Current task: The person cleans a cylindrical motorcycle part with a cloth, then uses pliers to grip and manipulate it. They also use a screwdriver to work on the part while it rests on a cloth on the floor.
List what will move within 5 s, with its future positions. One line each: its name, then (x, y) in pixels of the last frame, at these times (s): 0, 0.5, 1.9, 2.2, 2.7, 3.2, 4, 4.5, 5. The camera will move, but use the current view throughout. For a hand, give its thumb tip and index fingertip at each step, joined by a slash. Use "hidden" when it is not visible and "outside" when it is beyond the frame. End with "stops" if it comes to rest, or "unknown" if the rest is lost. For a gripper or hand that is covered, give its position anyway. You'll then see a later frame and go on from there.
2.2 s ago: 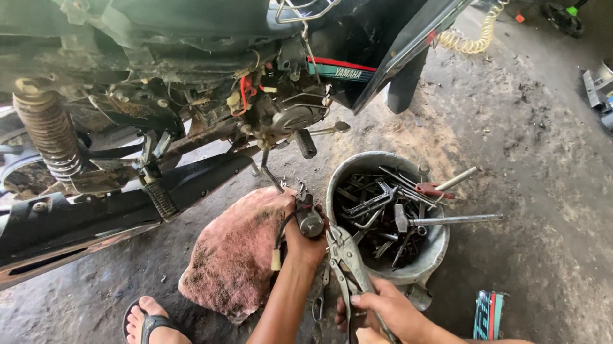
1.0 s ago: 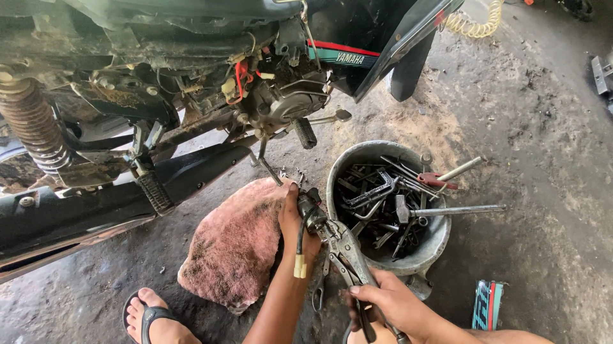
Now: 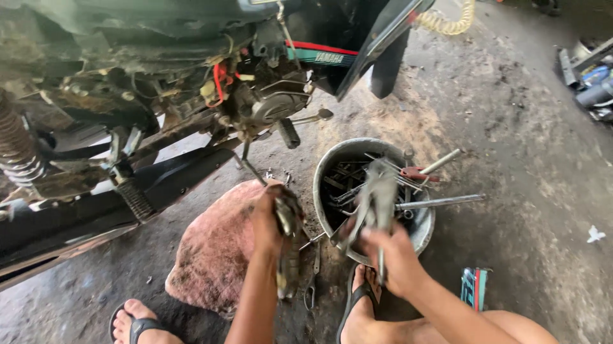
cylindrical starter motor with wire: (287, 212) (364, 271) (341, 251) (322, 225) (303, 222) (302, 222) (303, 219) stops
locking pliers: (375, 205) (418, 178) (391, 190) (405, 194) (343, 267) (342, 267) (341, 266) (339, 265) (335, 269)
left hand: (277, 194)/(287, 196) (383, 238)/(390, 250) (358, 231)/(351, 228) (311, 200)/(331, 210) (283, 198)/(298, 203) (282, 198)/(293, 201) (284, 193)/(295, 198) (283, 191)/(297, 199) (290, 194)/(297, 197)
right hand: (363, 235)/(355, 223) (394, 187)/(395, 165) (380, 202)/(370, 175) (391, 203)/(381, 179) (338, 289)/(326, 283) (335, 289)/(324, 284) (334, 289)/(324, 284) (326, 284)/(339, 279) (324, 287)/(337, 290)

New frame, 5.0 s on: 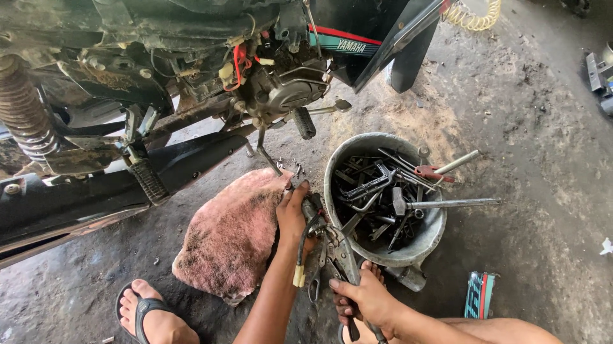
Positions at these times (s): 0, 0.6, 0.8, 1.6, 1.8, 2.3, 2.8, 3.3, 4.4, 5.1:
cylindrical starter motor with wire: (312, 210) (312, 210) (315, 214) (295, 211) (297, 212) (313, 213) (316, 210) (316, 211) (314, 217) (316, 223)
left hand: (302, 186)/(309, 190) (302, 188)/(303, 189) (307, 187)/(309, 190) (274, 188)/(294, 193) (274, 190)/(291, 195) (290, 191)/(307, 190) (294, 190)/(311, 191) (295, 190)/(306, 193) (295, 190)/(313, 190) (308, 197)/(311, 199)
right hand: (331, 283)/(344, 287) (331, 282)/(342, 289) (337, 279)/(345, 284) (353, 273)/(356, 255) (335, 293)/(325, 293) (337, 298)/(328, 295) (342, 293)/(335, 289) (338, 292)/(337, 289) (331, 298)/(338, 295) (335, 301)/(339, 306)

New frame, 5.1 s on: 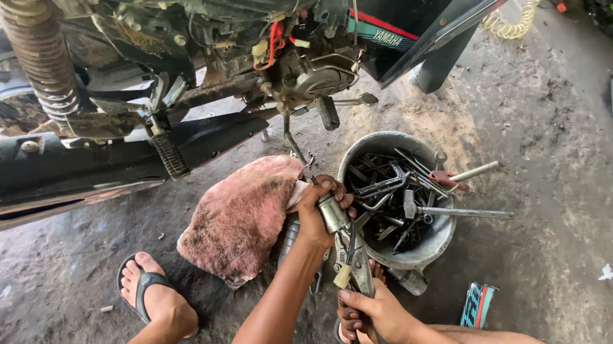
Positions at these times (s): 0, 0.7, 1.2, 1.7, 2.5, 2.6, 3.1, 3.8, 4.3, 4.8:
cylindrical starter motor with wire: (332, 212) (332, 217) (335, 219) (337, 219) (304, 198) (301, 197) (309, 198) (309, 200) (392, 258) (392, 272)
locking pliers: (356, 269) (358, 275) (361, 277) (363, 277) (358, 282) (360, 286) (358, 262) (347, 267) (493, 189) (487, 188)
left hand: (327, 185)/(330, 188) (327, 189)/(332, 191) (331, 193)/(335, 193) (333, 192)/(336, 190) (280, 179)/(298, 176) (274, 178)/(293, 176) (286, 182)/(304, 179) (286, 178)/(304, 179) (415, 252)/(409, 241) (416, 240)/(416, 246)
right hand: (344, 292)/(346, 297) (346, 303)/(340, 300) (345, 304)/(349, 307) (345, 302)/(351, 310) (352, 302)/(338, 302) (356, 300)/(347, 303) (355, 294)/(342, 287) (356, 311)/(331, 292) (448, 195)/(466, 169) (453, 194)/(465, 170)

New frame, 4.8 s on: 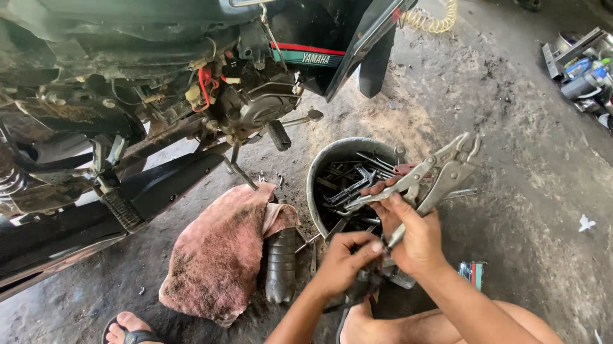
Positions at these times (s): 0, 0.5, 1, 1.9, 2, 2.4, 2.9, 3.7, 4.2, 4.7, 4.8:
cylindrical starter motor with wire: (362, 282) (285, 230) (285, 229) (280, 238) (281, 238) (278, 240) (281, 238) (285, 239) (283, 237) (288, 241) (287, 242)
locking pliers: (426, 183) (337, 279) (326, 287) (322, 295) (323, 296) (323, 297) (326, 294) stops
left hand: (377, 245)/(381, 251) (267, 212)/(282, 210) (264, 210)/(280, 209) (258, 218)/(271, 218) (258, 218)/(272, 219) (257, 217)/(271, 221) (262, 210)/(274, 221) (269, 215)/(279, 223) (261, 208)/(277, 217) (269, 216)/(277, 225) (271, 216)/(279, 223)
right hand: (395, 197)/(402, 172) (342, 315)/(327, 299) (331, 324)/(313, 320) (323, 330)/(305, 335) (322, 330)/(318, 312) (320, 329)/(316, 343) (321, 323)/(336, 290) (320, 322)/(330, 297) (319, 313)/(329, 322) (321, 319)/(332, 321) (323, 316)/(335, 321)

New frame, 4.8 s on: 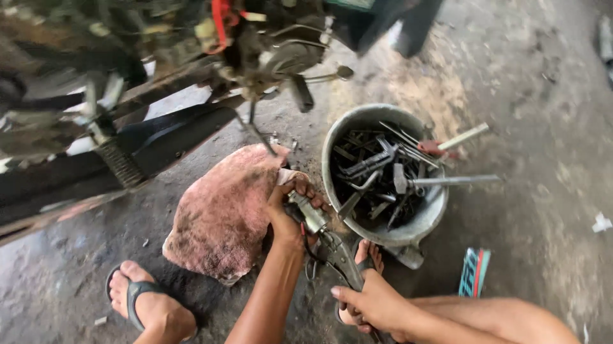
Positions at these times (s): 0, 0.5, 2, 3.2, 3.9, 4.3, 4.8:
cylindrical starter motor with wire: (306, 212) (295, 199) (252, 187) (263, 190) stops
locking pliers: (343, 266) (350, 238) (319, 227) (327, 223) (338, 231) (336, 225) (330, 235)
left hand: (291, 181)/(299, 190) (272, 178)/(286, 179) (230, 168)/(239, 170) (240, 167)/(249, 171) (241, 169)/(250, 172) (245, 167)/(254, 171) (239, 165)/(249, 171)
right hand: (335, 290)/(346, 295) (361, 263)/(365, 233) (343, 261)/(350, 220) (344, 239)/(349, 220) (362, 224)/(361, 230) (360, 259)/(357, 220) (345, 248)/(339, 239)

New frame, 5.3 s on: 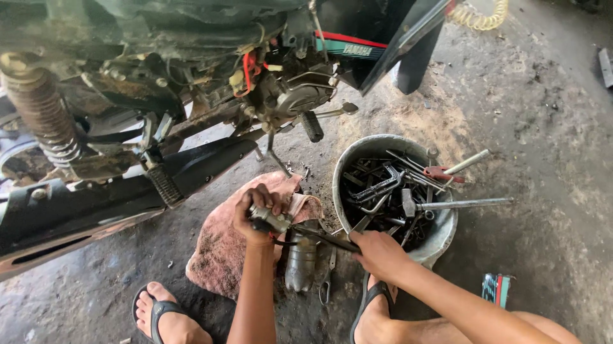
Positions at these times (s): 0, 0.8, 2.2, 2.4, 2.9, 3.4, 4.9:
cylindrical starter motor with wire: (270, 220) (262, 210) (332, 228) (342, 231) stops
locking pliers: (330, 241) (367, 206) (331, 201) stops
long thin metal bolt: hidden (289, 212) (322, 263) (324, 262) (326, 260) (327, 261) (331, 261)
left hand: (246, 196)/(259, 206) (239, 201)/(247, 202) (300, 202)/(317, 207) (315, 204)/(332, 210) (318, 203)/(332, 210) (320, 204)/(334, 212) (324, 202)/(337, 209)
right hand: (355, 260)/(356, 245) (389, 226)/(396, 222) (337, 271)/(344, 265) (336, 272)/(342, 265) (339, 269)/(342, 266) (337, 268)/(346, 263) (346, 272)/(348, 264)

